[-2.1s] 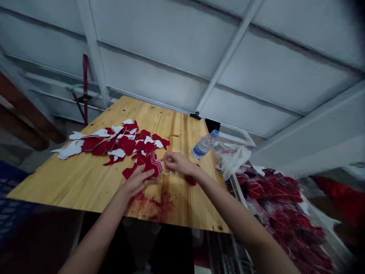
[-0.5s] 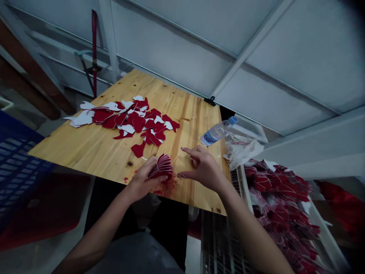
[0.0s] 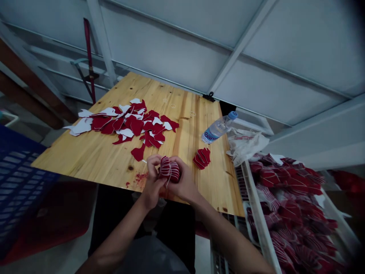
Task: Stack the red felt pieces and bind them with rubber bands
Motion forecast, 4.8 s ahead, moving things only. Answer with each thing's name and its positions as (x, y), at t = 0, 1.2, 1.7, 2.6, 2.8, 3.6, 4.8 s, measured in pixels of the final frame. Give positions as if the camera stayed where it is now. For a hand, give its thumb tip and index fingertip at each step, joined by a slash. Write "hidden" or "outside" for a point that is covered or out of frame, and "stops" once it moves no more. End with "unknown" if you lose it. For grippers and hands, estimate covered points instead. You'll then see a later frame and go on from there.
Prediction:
stack of red felt pieces: (169, 170) (160, 188) (165, 200) (160, 180) (163, 178) (165, 171) outside
pale rubber band: (169, 170) (176, 178) (177, 180) (178, 184) (167, 175) (164, 169) hidden
left hand: (163, 174)/(163, 158) (154, 190)/(165, 182) (164, 208)/(166, 187) (164, 190)/(165, 187) (163, 186)/(161, 170) (159, 169)/(163, 160) unknown
right hand: (165, 181)/(166, 165) (184, 154)/(197, 164) (190, 158)/(193, 164) (170, 203)/(168, 163) (163, 187)/(161, 168) (177, 171)/(165, 164) outside

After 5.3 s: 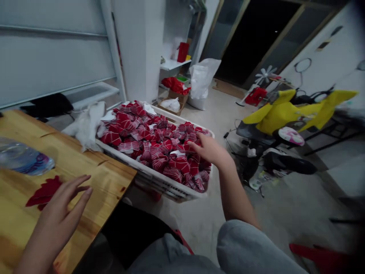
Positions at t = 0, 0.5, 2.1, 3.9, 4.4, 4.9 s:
stack of red felt pieces: (46, 193) (52, 198) (64, 183) outside (13, 270) (11, 268)
right hand: (188, 142)/(193, 141) (67, 203)/(23, 191) (60, 196)/(61, 184) outside outside outside

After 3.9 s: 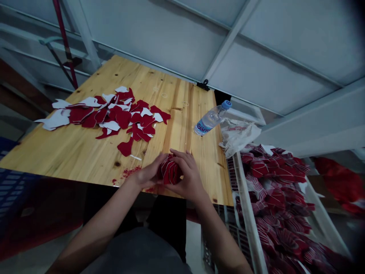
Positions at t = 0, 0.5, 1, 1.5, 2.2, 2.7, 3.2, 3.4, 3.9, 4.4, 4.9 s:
stack of red felt pieces: (171, 170) (178, 170) (178, 168) (170, 180) (173, 176) (161, 185) (162, 184) (162, 180) (159, 182) (158, 189) (161, 182)
left hand: (163, 153)/(177, 162) (167, 158)/(170, 162) (164, 173)/(171, 165) (164, 177)/(166, 172) (161, 187)/(162, 173) (168, 196)/(173, 180) (166, 200)/(175, 181) (167, 197)/(174, 179) (166, 200)/(174, 181) (158, 199)/(173, 185) (173, 199)/(173, 173)
right hand: (161, 183)/(167, 160) (171, 175)/(179, 161) (172, 173)/(177, 159) (164, 189)/(165, 166) (163, 178)/(175, 164) (151, 207)/(161, 166) (157, 198)/(159, 166) (158, 195)/(158, 164) (158, 193)/(156, 159) (160, 193)/(145, 170) (163, 172)/(165, 156)

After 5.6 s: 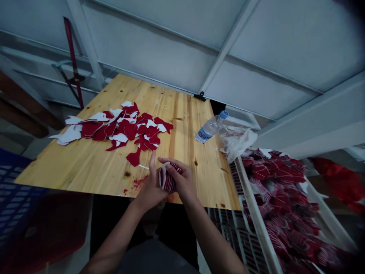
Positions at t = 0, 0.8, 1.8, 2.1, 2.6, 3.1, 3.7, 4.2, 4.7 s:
stack of red felt pieces: (168, 177) (171, 177) (164, 170) (161, 174) (168, 181) (171, 172) (156, 139) (138, 131) (136, 139)
left hand: (172, 187)/(159, 155) (171, 187)/(167, 157) (173, 178)/(170, 167) (173, 183)/(172, 175) (177, 193)/(178, 179) (177, 183)/(179, 169) (164, 146)/(162, 134) (144, 132)/(138, 129) (140, 139)/(137, 137)

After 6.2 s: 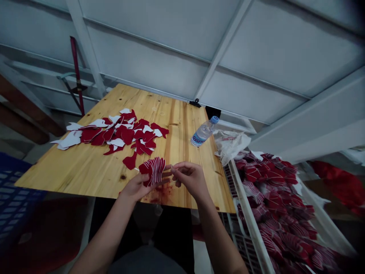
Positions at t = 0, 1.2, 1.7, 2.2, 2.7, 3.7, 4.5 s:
stack of red felt pieces: (153, 170) (126, 155) (145, 148) (163, 165) (152, 166) (149, 172) (147, 175)
pale rubber band: hidden (181, 123) (165, 141) (173, 165) (164, 173) (161, 177) (163, 176)
left hand: (152, 176)/(164, 164) (128, 158)/(130, 152) (147, 152)/(147, 145) (166, 170)/(166, 156) (152, 169)/(155, 162) (150, 175)/(152, 167) (146, 178)/(151, 168)
right hand: (171, 170)/(172, 171) (178, 123)/(180, 121) (164, 138)/(164, 141) (170, 167)/(174, 167) (170, 177)/(167, 174) (164, 180)/(164, 180) (171, 168)/(176, 172)

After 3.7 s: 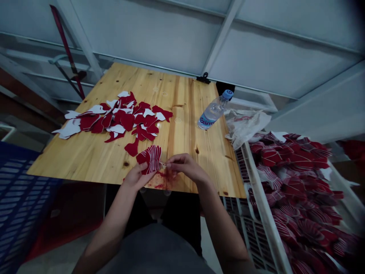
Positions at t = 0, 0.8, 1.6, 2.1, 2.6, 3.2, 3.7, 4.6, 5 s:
stack of red felt pieces: (150, 159) (149, 162) (155, 169) (155, 167) (121, 147) (123, 139) (161, 159) (168, 170) (167, 180)
pale rubber band: (163, 164) (166, 163) (176, 159) (169, 159) hidden hidden hidden hidden hidden
pale rubber band: hidden hidden hidden hidden hidden (161, 97) (179, 153) (178, 168) (165, 170)
left hand: (150, 162)/(153, 154) (146, 166)/(152, 155) (157, 180)/(158, 165) (157, 175)/(157, 162) (126, 149)/(125, 144) (126, 138)/(127, 136) (161, 164)/(165, 154) (169, 178)/(169, 173) (158, 182)/(166, 184)
right hand: (166, 167)/(166, 168) (174, 154)/(179, 158) (170, 156)/(175, 143) (170, 152)/(167, 153) (176, 105)/(178, 105) (160, 95)/(160, 98) (176, 151)/(184, 154) (164, 171)/(166, 154) (169, 173)/(175, 164)

